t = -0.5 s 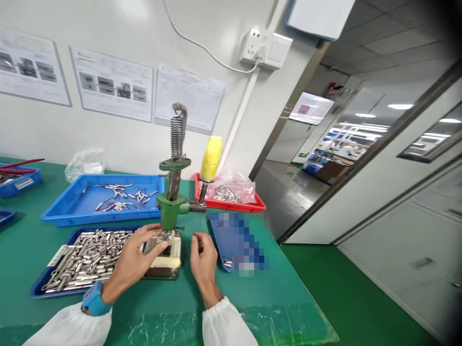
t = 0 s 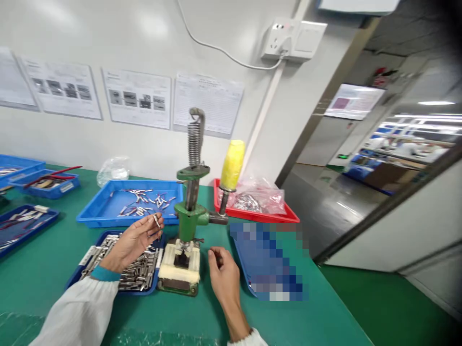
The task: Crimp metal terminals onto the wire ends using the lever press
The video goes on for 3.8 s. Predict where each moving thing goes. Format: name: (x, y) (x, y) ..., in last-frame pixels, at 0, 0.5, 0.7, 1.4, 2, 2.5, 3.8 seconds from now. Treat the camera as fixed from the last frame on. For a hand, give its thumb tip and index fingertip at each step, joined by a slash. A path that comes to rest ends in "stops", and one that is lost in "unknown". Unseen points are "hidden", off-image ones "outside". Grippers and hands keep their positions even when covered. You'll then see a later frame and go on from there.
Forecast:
short wire with metal tip: (157, 222) (152, 226) (152, 228) (155, 242) (168, 301) (170, 305) (167, 268)
left hand: (156, 221)/(159, 219) (153, 222)/(156, 219) (151, 224)/(157, 220) (153, 235)/(156, 236) (157, 296)/(166, 288) (163, 313)/(172, 308) (160, 271)/(168, 254)
right hand: (211, 251)/(208, 253) (208, 252)/(208, 255) (208, 253)/(208, 255) (209, 253)/(208, 257) (166, 311)/(157, 324) (168, 314)/(161, 327) (227, 146)/(231, 152)

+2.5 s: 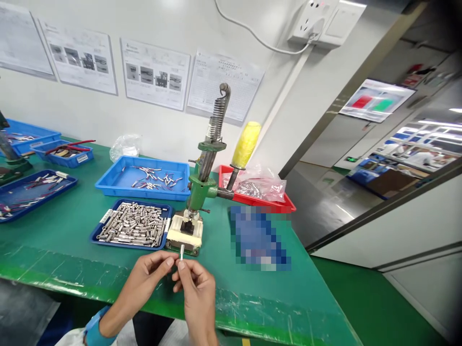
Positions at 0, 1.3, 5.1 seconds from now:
short wire with metal tip: (181, 254) (185, 221) (164, 211)
left hand: (176, 258)/(181, 258) (180, 221)/(185, 212) (162, 207)/(164, 202)
right hand: (181, 257)/(173, 268) (248, 122)/(248, 131) unknown

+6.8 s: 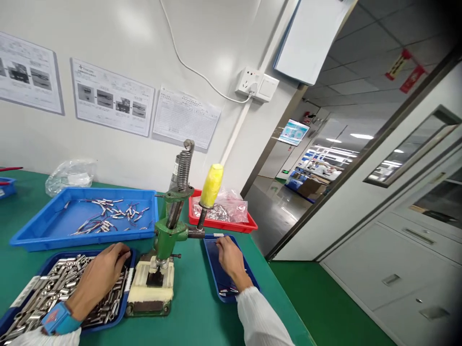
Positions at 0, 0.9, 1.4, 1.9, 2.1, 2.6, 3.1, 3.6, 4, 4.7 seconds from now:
yellow press lever handle: (212, 185) (212, 185) (212, 185) (212, 185) (212, 185) (212, 185) (212, 185) (235, 240) (214, 184) (214, 184)
short wire with metal tip: (218, 242) (185, 272) (174, 273) (157, 275) (158, 271) (161, 268) (160, 271) (154, 274) (156, 271) (141, 248)
short wire with metal tip: hidden hidden hidden hidden hidden hidden hidden (169, 282) (169, 282) (192, 265)
metal terminal sleeve: hidden (133, 253) (138, 258) (141, 261) (152, 260) (160, 263) (159, 265) hidden hidden hidden
left hand: (128, 251)/(128, 254) (134, 253)/(137, 247) (137, 261)/(137, 253) (139, 263)/(141, 258) (151, 260)/(150, 255) (163, 260)/(164, 248) (157, 264)/(161, 253) (153, 268)/(155, 260) (152, 266)/(155, 258) (142, 246)/(145, 246)
right hand: (220, 243)/(216, 245) (194, 278)/(191, 283) (177, 281)/(175, 277) (158, 275)/(155, 290) (159, 273)/(157, 292) (160, 274)/(157, 291) (177, 269)/(175, 283) (230, 172)/(225, 187) (192, 260)/(194, 253) (192, 265)/(188, 267)

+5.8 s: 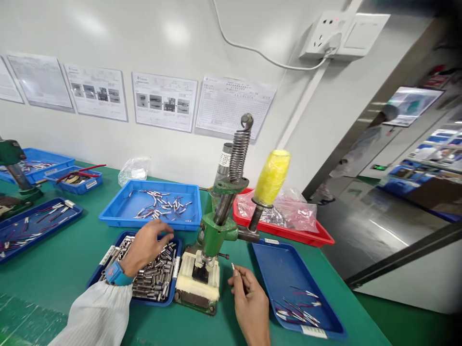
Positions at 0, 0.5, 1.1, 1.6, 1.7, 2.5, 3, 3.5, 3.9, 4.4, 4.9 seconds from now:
short wire with metal tip: (234, 269) (207, 268) (207, 267) (208, 266) (207, 266) (213, 270) (200, 269) (201, 269) (208, 269) (207, 268) (217, 268)
short wire with metal tip: hidden hidden hidden hidden hidden hidden hidden hidden (298, 286) (243, 274) (224, 266)
metal terminal sleeve: hidden hidden (189, 243) (194, 247) (196, 249) (205, 260) hidden hidden hidden hidden hidden
left hand: (171, 232)/(172, 230) (174, 243)/(174, 247) (187, 241)/(191, 240) (192, 247)/(191, 243) (194, 249)/(193, 244) (203, 257)/(205, 246) (198, 260)/(201, 252) (200, 259)/(200, 252) (201, 261)/(198, 253) (199, 259)/(199, 252) (211, 262)/(212, 262)
right hand: (234, 270)/(232, 268) (211, 276)/(207, 279) (204, 267)/(201, 288) (204, 269)/(201, 288) (204, 269)/(201, 288) (206, 273)/(205, 291) (261, 149)/(263, 161) (312, 248)/(310, 236) (310, 294)/(301, 291) (246, 270)/(239, 269) (230, 272)/(225, 260)

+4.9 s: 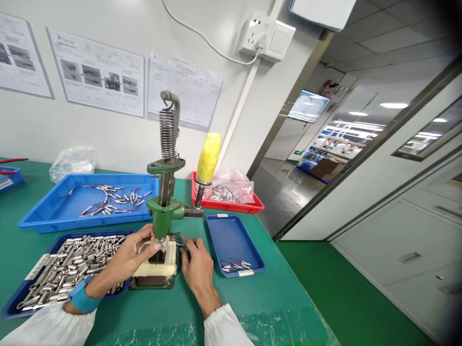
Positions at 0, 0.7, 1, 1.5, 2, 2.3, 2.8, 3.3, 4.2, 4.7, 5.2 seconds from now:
short wire with metal tip: (181, 246) (192, 243) (170, 244) (160, 250) (159, 249) (158, 249) (158, 248) (156, 249) (159, 248) (156, 245) (152, 243)
short wire with metal tip: hidden hidden hidden hidden hidden hidden hidden hidden (185, 268) (193, 258) (193, 259)
metal terminal sleeve: hidden hidden hidden (140, 233) (144, 234) (154, 241) (156, 243) hidden hidden hidden hidden
left hand: (161, 244)/(165, 244) (122, 241)/(129, 243) (122, 243)/(126, 246) (136, 235)/(141, 233) (143, 235)/(145, 229) (152, 238)/(153, 222) (154, 243)/(160, 233) (151, 245)/(153, 238) (157, 241)/(161, 243) (158, 242)/(169, 232) (149, 239)/(152, 241)
right hand: (186, 249)/(182, 240) (191, 246)/(192, 241) (169, 251)/(171, 252) (155, 253)/(155, 268) (156, 253)/(157, 271) (157, 253)/(157, 269) (157, 254)/(156, 272) (196, 134)/(198, 148) (193, 269)/(188, 272) (195, 262)/(192, 259) (195, 262)/(193, 260)

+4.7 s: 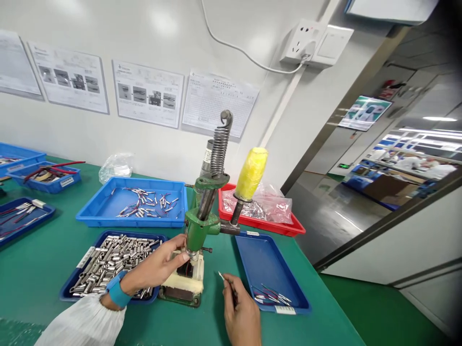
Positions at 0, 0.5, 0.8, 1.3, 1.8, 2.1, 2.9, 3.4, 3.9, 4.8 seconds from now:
short wire with metal tip: (189, 258) (185, 254) (160, 227) (161, 229) hidden hidden hidden hidden hidden hidden
short wire with metal tip: (222, 278) (222, 278) (222, 279) (221, 279) (222, 278) (203, 269) (188, 260) stops
left hand: (191, 255)/(201, 244) (182, 250)/(184, 252) (161, 225)/(164, 221) (160, 228)/(163, 225) (155, 232)/(156, 229) (157, 244)/(158, 245) (185, 250)/(188, 242) (188, 256)/(193, 248) (184, 257)/(185, 251) (184, 257)/(182, 248)
right hand: (225, 283)/(221, 278) (225, 283)/(221, 280) (225, 282)/(223, 279) (225, 283)/(223, 280) (227, 281)/(224, 279) (206, 275)/(207, 270) (188, 263)/(186, 282) (189, 268)/(189, 288) (250, 150)/(250, 161) (267, 297)/(263, 288)

